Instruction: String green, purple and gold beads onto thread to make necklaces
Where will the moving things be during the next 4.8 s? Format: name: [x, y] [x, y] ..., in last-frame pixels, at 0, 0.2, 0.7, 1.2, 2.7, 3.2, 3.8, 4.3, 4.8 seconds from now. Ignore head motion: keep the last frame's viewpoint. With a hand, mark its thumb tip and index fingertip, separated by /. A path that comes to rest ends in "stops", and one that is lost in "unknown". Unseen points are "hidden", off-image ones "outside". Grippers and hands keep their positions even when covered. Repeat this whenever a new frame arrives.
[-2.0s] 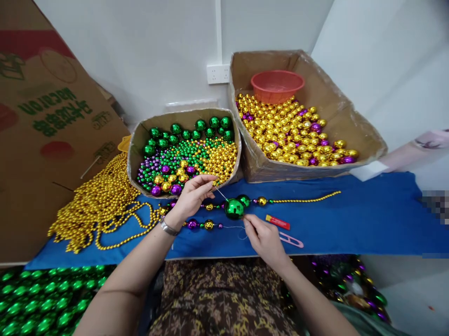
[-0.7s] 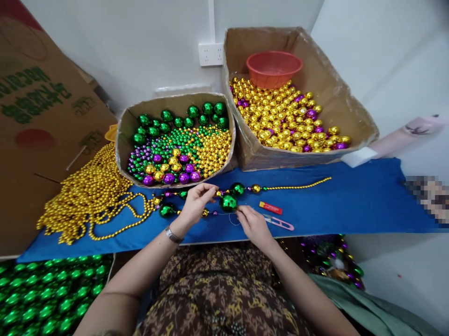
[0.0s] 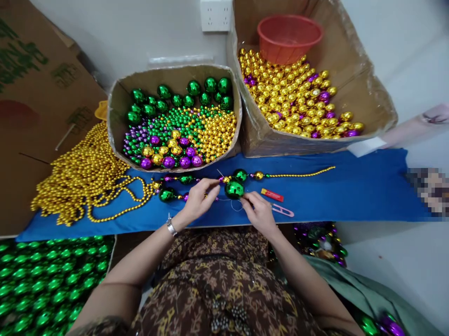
long beading needle: [222, 175] [226, 175] [234, 169] [234, 172] [366, 140] [269, 164] [222, 176] [224, 184] [238, 161]
large green bead: [234, 189] [237, 190] [241, 187] [241, 190] [323, 183] [273, 182] [233, 194] [227, 201] [231, 199]
small gold bead: [226, 179] [228, 180] [226, 177] [222, 181] [331, 166] [267, 171] [221, 186] [222, 192] [222, 197]
left hand: [218, 188]/[222, 183] [221, 202]/[225, 199] [217, 208]/[222, 200] [222, 229]/[231, 225] [212, 209]/[216, 197] [206, 204]/[212, 198] [213, 189]/[215, 183] [219, 181]/[219, 183] [237, 202]/[243, 188]
right hand: [243, 198]/[240, 200] [244, 199]/[242, 201] [247, 198]/[247, 204] [246, 201]/[247, 208] [296, 200]/[299, 199] [267, 199]/[267, 200] [240, 205]/[239, 207] [241, 196]/[236, 190] [237, 186]/[230, 184]

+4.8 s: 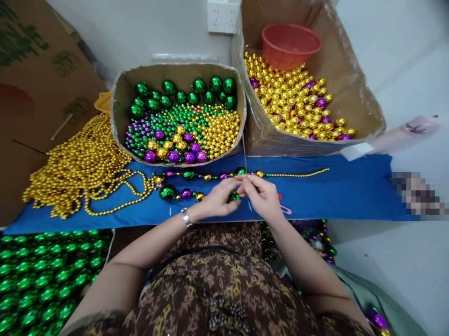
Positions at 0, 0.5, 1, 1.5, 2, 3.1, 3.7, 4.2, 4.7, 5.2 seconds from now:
long beading needle: [245, 157] [355, 147] [352, 157] [359, 144] [363, 149] [239, 169] [229, 172] [224, 185] [219, 182] [217, 186]
partly strung bead necklace: [189, 175] [189, 175] [189, 175] [190, 174] [212, 176] stops
large green bead: [234, 195] [225, 194] [217, 194] stops
medium purple bead: hidden hidden hidden hidden hidden [202, 145] [201, 154] [205, 164] [201, 161] [197, 166]
left hand: [242, 197]/[247, 184] [232, 198]/[230, 193] [222, 200]/[220, 185] [216, 205]/[216, 179] [195, 181]/[197, 174] [204, 145]/[207, 138] [197, 150]/[201, 147] [200, 157]/[202, 158] [199, 158]/[197, 154] [194, 160]/[193, 159]
right hand: [244, 180]/[236, 179] [323, 169]/[314, 165] [325, 168]/[318, 164] [320, 168]/[318, 159] [325, 170]/[321, 160] [251, 192]/[243, 183] [245, 198]/[235, 190] [240, 203]/[231, 196] stops

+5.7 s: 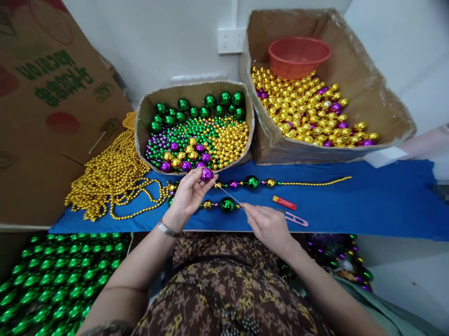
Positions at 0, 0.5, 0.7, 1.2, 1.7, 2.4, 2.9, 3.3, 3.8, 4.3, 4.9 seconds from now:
long beading needle: [230, 195] [230, 197] [228, 196] [233, 199] [231, 180] [213, 183] [217, 184] [218, 187] [220, 182] [225, 179] [220, 181]
medium purple bead: [206, 175] [208, 175] [212, 179] [224, 187] [241, 192] [226, 196] [228, 195] [230, 196] [237, 199] [240, 194] [236, 197]
small green bead: hidden hidden hidden hidden hidden [189, 161] [204, 172] [205, 174] [227, 187] [230, 185] [227, 187]
medium gold bead: hidden hidden hidden hidden hidden hidden hidden hidden hidden [193, 147] [206, 165]
left hand: [202, 169]/[202, 170] [205, 171]/[203, 170] [213, 178]/[209, 173] [225, 185]/[220, 179] [171, 153]/[168, 148] [185, 158]/[187, 156] [203, 169]/[208, 166] [203, 171]/[209, 169] [211, 176]/[211, 170] [200, 151]/[197, 141] [203, 162]/[205, 158]
right hand: [248, 211]/[240, 204] [249, 213]/[241, 206] [245, 215]/[236, 209] [243, 211]/[234, 206] [250, 206]/[242, 201] [239, 208]/[231, 204] [241, 207]/[234, 203] [243, 208]/[236, 205] stops

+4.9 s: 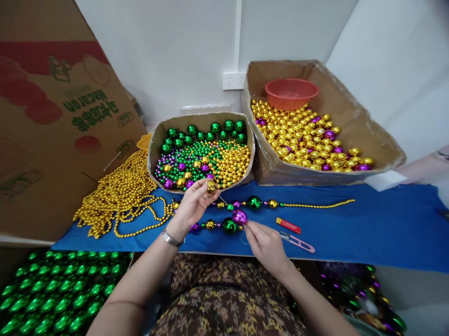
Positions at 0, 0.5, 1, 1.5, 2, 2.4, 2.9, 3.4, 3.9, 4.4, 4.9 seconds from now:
long beading needle: [224, 201] [223, 203] [223, 204] [223, 205] [230, 211] [239, 223] [218, 192] [230, 191] [228, 192] [229, 196] [232, 198]
medium purple bead: [239, 217] [237, 219] [237, 219] [237, 219] [236, 217] [234, 216] [239, 220] [247, 218] [245, 218] [246, 223] [252, 228]
small green bead: [230, 207] [228, 209] [228, 209] [228, 209] [227, 207] [226, 207] [233, 211] [242, 209] [239, 208] [240, 214] [245, 217]
medium gold bead: [211, 186] [209, 188] [209, 190] [208, 192] [220, 200] [218, 199] [226, 202] [235, 201] [233, 200] [234, 206] [238, 209]
small purple bead: hidden hidden hidden hidden hidden hidden hidden hidden hidden [193, 174] [215, 199]
left hand: [208, 183]/[211, 179] [202, 180]/[210, 185] [202, 182]/[210, 186] [202, 184]/[209, 189] [217, 196]/[214, 196] [217, 197]/[215, 195] [215, 194]/[219, 187] [161, 163]/[163, 160] [167, 164]/[169, 162] [192, 177]/[196, 175] [211, 195]/[220, 192]
right hand: [246, 226]/[242, 227] [244, 228]/[240, 230] [245, 228]/[241, 229] [248, 228]/[243, 222] [245, 226]/[241, 226] [245, 227]/[239, 224] [243, 222]/[243, 215] [251, 223]/[250, 214] [246, 221]/[246, 213] [246, 230]/[247, 218] [254, 236]/[255, 222]

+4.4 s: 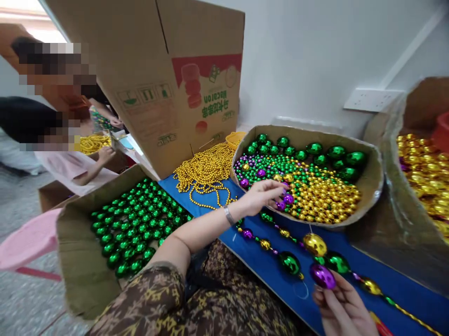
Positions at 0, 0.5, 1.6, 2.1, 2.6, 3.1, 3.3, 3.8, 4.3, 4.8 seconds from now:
long beading needle: [311, 230] [319, 236] [308, 237] hidden hidden hidden hidden [360, 248] [415, 253] outside
medium purple bead: [323, 276] [333, 287] [328, 287] [314, 285] [318, 287] [318, 277] [312, 271] [298, 257] [286, 245] [286, 245]
small green bead: [319, 260] [330, 270] [324, 269] [313, 274] hidden hidden hidden hidden hidden hidden
medium gold bead: [314, 245] [324, 254] [316, 252] [310, 263] [322, 272] [334, 270] [336, 278] [343, 300] [379, 331] [323, 285]
small purple bead: [286, 186] [313, 227] [309, 228] [318, 251] [322, 261] hidden hidden hidden hidden [329, 270]
left hand: [286, 188]/[286, 188] [318, 223]/[318, 223] [311, 227]/[312, 222] [322, 260]/[313, 251] [329, 261]/[320, 258] [334, 255]/[327, 256] [344, 262]/[335, 263] [363, 234]/[351, 235] [362, 271]/[360, 254] [334, 301]/[323, 284]
right hand: [325, 286]/[325, 271] [341, 305]/[341, 287] [350, 309]/[346, 292] [326, 295]/[324, 282] [328, 295]/[333, 281] [343, 297]/[340, 280] [330, 271]/[329, 255] [344, 278]/[338, 258] [394, 293]/[377, 285] outside

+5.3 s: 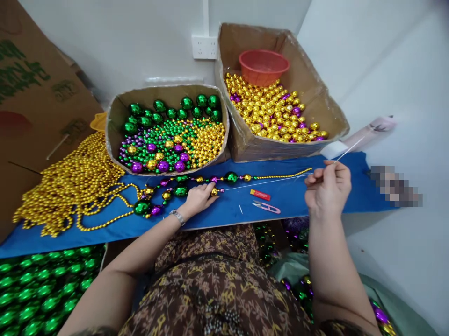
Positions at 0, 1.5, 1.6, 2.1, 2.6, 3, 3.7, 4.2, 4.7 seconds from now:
long beading needle: [347, 150] [247, 164] [240, 164] [213, 169] [213, 173] [218, 178] [216, 166] [218, 165] [214, 166]
large green bead: hidden hidden [131, 121] [175, 133] [194, 151] [206, 162] [226, 177] stops
left hand: [217, 196]/[214, 185] [148, 121]/[143, 117] [142, 122]/[138, 120] [166, 121]/[172, 127] [186, 142]/[192, 147] [207, 162]/[201, 154] [199, 151]/[200, 151] [204, 145]/[207, 145] [204, 154]/[206, 151]
right hand: [333, 159]/[330, 163] [249, 181]/[246, 182] [245, 180]/[241, 181] [225, 181]/[220, 181] [227, 186]/[221, 185] [227, 186]/[222, 186] [234, 187]/[231, 189] stops

